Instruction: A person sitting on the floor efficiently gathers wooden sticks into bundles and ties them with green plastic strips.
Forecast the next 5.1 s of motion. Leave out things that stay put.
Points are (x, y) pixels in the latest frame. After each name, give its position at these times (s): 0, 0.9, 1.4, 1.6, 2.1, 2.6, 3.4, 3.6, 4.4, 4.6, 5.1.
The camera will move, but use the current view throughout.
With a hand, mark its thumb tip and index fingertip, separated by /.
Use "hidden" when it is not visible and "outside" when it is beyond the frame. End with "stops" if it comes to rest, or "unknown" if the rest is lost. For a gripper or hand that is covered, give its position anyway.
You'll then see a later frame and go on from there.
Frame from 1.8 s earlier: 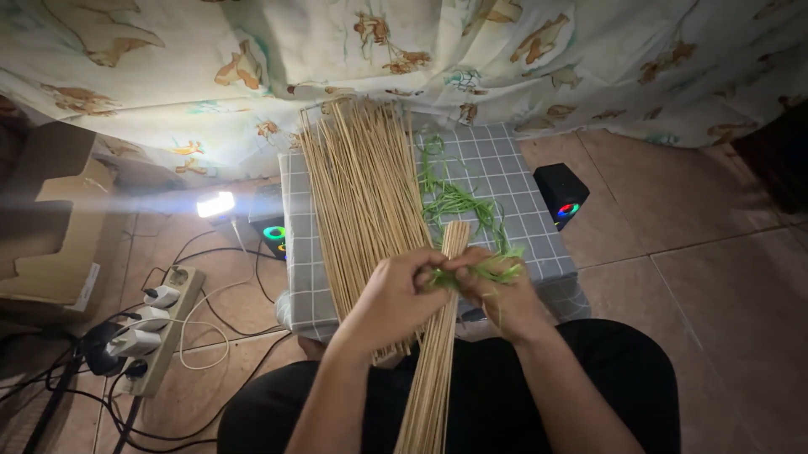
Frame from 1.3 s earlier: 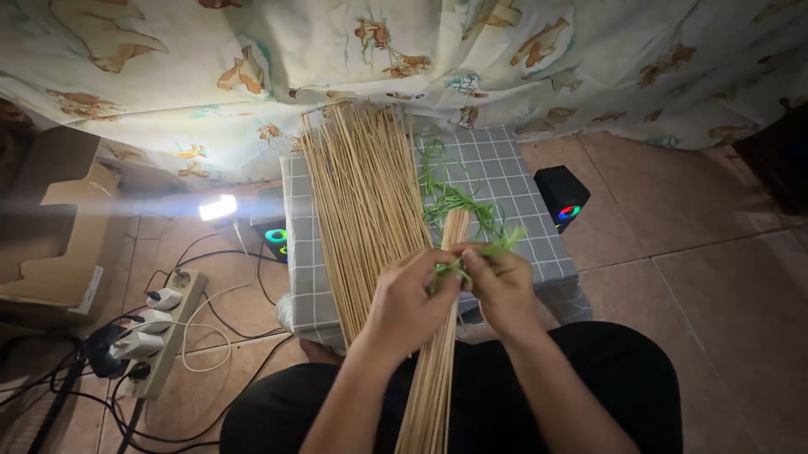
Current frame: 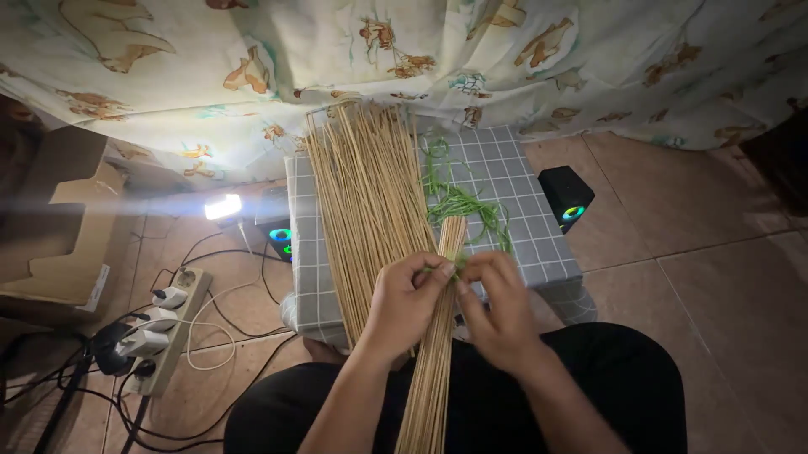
bundle of wooden sticks: (433, 351) (448, 353) (597, 255) (609, 203) (518, 183) (509, 188) (516, 199) stops
bundle of wooden sticks: hidden hidden hidden hidden hidden hidden hidden hidden (343, 207) (344, 200) (338, 224)
green plastic strip: (451, 266) (465, 274) hidden hidden hidden hidden (535, 257) stops
left hand: (453, 270)/(456, 277) (438, 271)/(444, 278) (286, 241)/(285, 218) (289, 234)/(294, 223) (362, 260)/(332, 242) (358, 261)/(331, 236) (360, 253)/(333, 227) (366, 249)/(333, 225) (358, 238)/(323, 211) (352, 231)/(332, 223) (352, 228)/(349, 227)
right hand: (462, 281)/(461, 290) (476, 297)/(459, 274) (683, 295)/(692, 276) (686, 320)/(703, 306) (530, 251)/(546, 222) (509, 243)/(526, 226) (422, 288)/(426, 258) stops

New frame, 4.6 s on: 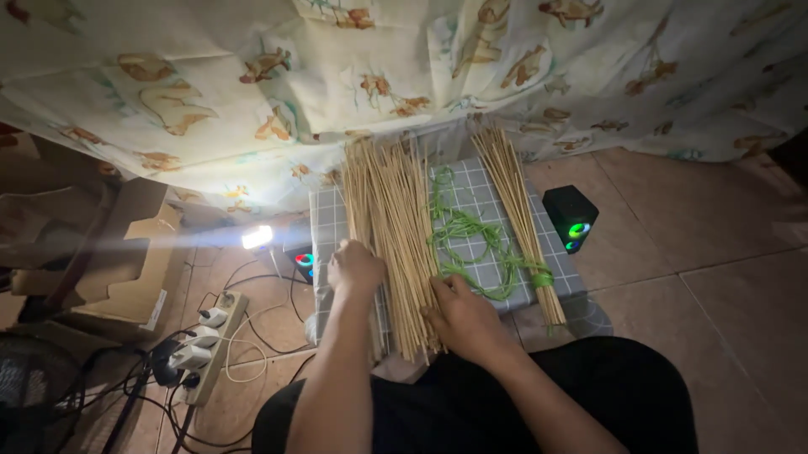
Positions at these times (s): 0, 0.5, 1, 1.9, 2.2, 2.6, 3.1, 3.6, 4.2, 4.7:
bundle of wooden sticks: (360, 233) (355, 255) (371, 262) (330, 231) (325, 215) (321, 212) (270, 199) (317, 195) (340, 190) (319, 191)
left hand: (367, 261)/(351, 254) (367, 257)/(365, 257) (385, 269)/(364, 257) (362, 256)/(364, 249) (357, 253)/(359, 244) (350, 249)/(352, 244) (312, 243)/(313, 244) (334, 247)/(330, 249) (368, 262)/(348, 251) (343, 241)/(336, 247)
right hand: (429, 311)/(433, 283) (431, 308)/(435, 280) (405, 325)/(397, 297) (405, 320)/(399, 297) (406, 316)/(397, 288) (361, 309)/(368, 306) (359, 311)/(356, 308) (378, 244)/(366, 233) (340, 237)/(331, 230) (458, 303)/(468, 290)

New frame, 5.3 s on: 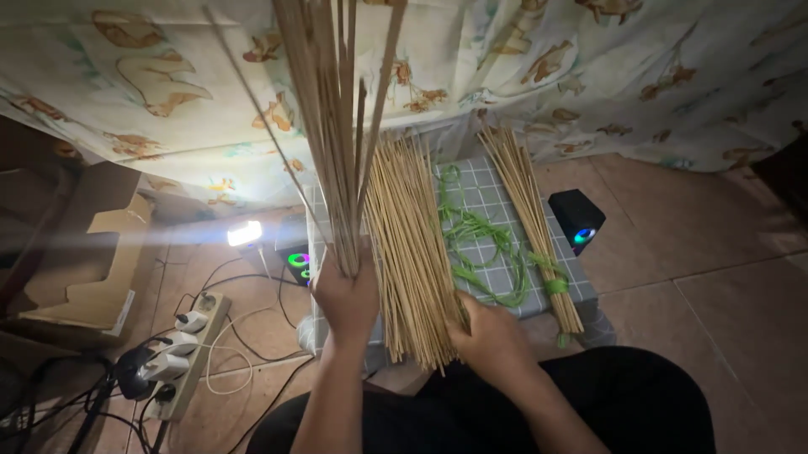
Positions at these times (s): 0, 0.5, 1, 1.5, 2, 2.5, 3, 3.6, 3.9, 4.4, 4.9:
bundle of wooden sticks: (340, 177) (326, 180) (290, 178) (333, 183) (341, 185) (277, 178) (302, 173) (228, 163) (187, 198) (307, 189) (222, 212)
small bunch of wooden sticks: (444, 271) (452, 247) (500, 238) (464, 222) (438, 221) (429, 221) (430, 223) (524, 212) (553, 178) (437, 221) hidden
left hand: (365, 243)/(357, 241) (360, 241)/(358, 245) (353, 234)/(351, 233) (383, 237)/(384, 228) (396, 236)/(399, 236) (378, 222)/(336, 197) (370, 216)/(364, 216) (305, 219)/(312, 224) (312, 233)/(311, 217) (381, 244)/(391, 243) (364, 246)/(367, 229)
right hand: (453, 324)/(466, 290) (476, 320)/(477, 280) (568, 319)/(559, 294) (565, 314)/(558, 286) (518, 306)/(505, 279) (522, 314)/(507, 288) (526, 320)/(509, 297) (578, 299)/(568, 270) (563, 284)/(558, 260) (464, 296)/(460, 272) (480, 287)/(483, 270)

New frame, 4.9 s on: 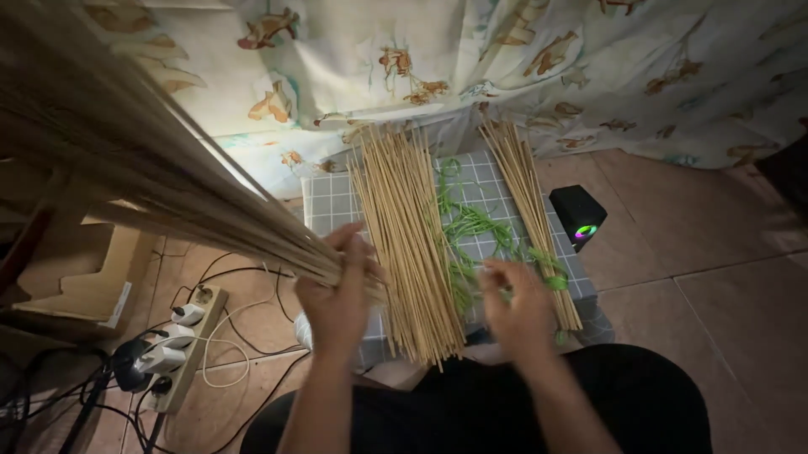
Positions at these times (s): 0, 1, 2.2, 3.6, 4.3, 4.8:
bundle of wooden sticks: (215, 208) (316, 194) (308, 175) (294, 170) (277, 184) (314, 200)
left hand: (360, 244)/(364, 226) (398, 251)/(407, 233) (357, 235)/(361, 226) (352, 232)/(351, 228) (351, 235)/(361, 235) (403, 258)/(408, 251)
right hand: (478, 285)/(480, 268) (437, 305)/(427, 289) (471, 321)/(473, 304) (475, 276)/(474, 271) (504, 287)/(503, 264) (438, 307)/(427, 291)

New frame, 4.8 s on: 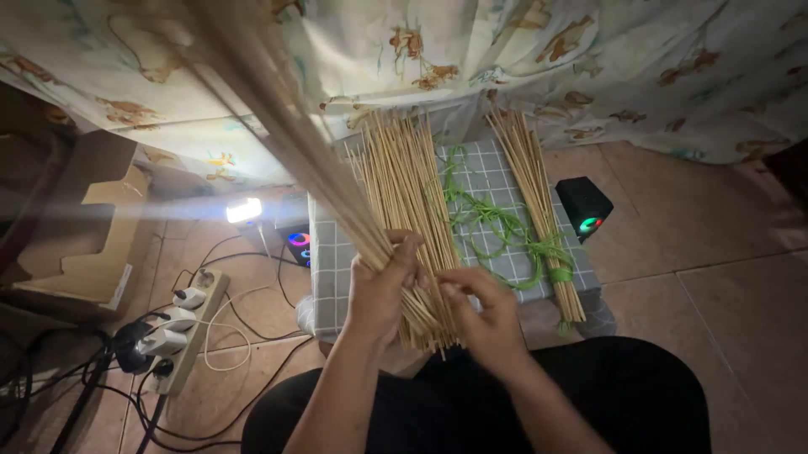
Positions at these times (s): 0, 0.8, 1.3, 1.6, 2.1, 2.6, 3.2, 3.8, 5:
bundle of wooden sticks: (324, 183) (270, 188) (292, 186) (288, 196) (303, 188) (324, 180) (285, 171) (441, 166) (288, 177)
green plastic strip: hidden hidden hidden hidden hidden hidden (508, 233) (478, 248) (480, 317)
left hand: (413, 245)/(418, 239) (375, 232)/(375, 207) (413, 247)/(405, 219) (438, 266)/(444, 253) (431, 264)/(436, 274) (431, 253)/(438, 272) (399, 233)/(409, 233) (461, 254)/(460, 257) (405, 242)/(417, 266)
right hand: (446, 296)/(435, 280) (449, 300)/(435, 301) (449, 292)/(417, 289) (489, 273)/(454, 292) (465, 287)/(441, 308) (434, 343)/(428, 288) (517, 246)/(517, 223) (497, 237)/(482, 237) (449, 330)/(439, 293)

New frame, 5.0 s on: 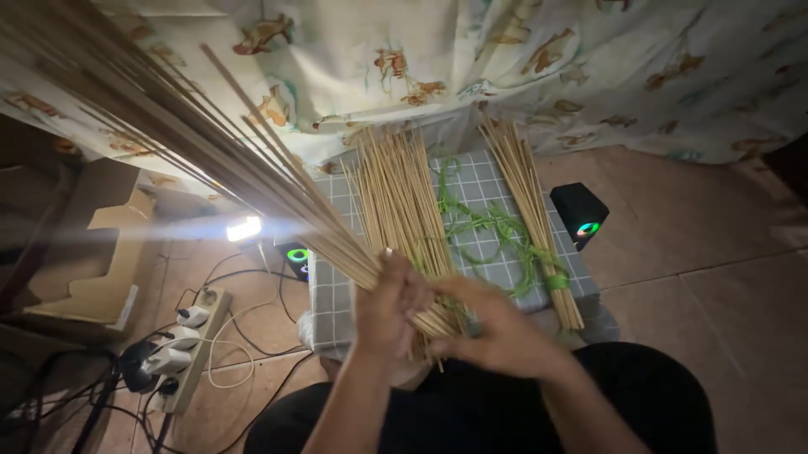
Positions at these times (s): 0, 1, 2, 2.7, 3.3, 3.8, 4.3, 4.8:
bundle of wooden sticks: (271, 195) (251, 327) (341, 355) (349, 347) (283, 326) (258, 377) (230, 345) (247, 356)
green plastic strip: (470, 322) hidden (516, 239) (478, 226) (472, 233) (562, 354) (558, 409) (516, 405)
left hand: (391, 251)/(403, 274) (444, 368)/(426, 347) (464, 332)/(458, 253) (456, 323)/(461, 287) (418, 259)/(434, 218) (458, 357)/(454, 350) (434, 344)/(418, 348) (442, 351)/(431, 346)
right hand: (440, 337)/(430, 300) (466, 351)/(477, 338) (472, 294)/(473, 266) (482, 287)/(470, 281) (478, 332)/(468, 311) (499, 296)/(490, 293) (545, 302)/(531, 303) (552, 410)/(527, 393)

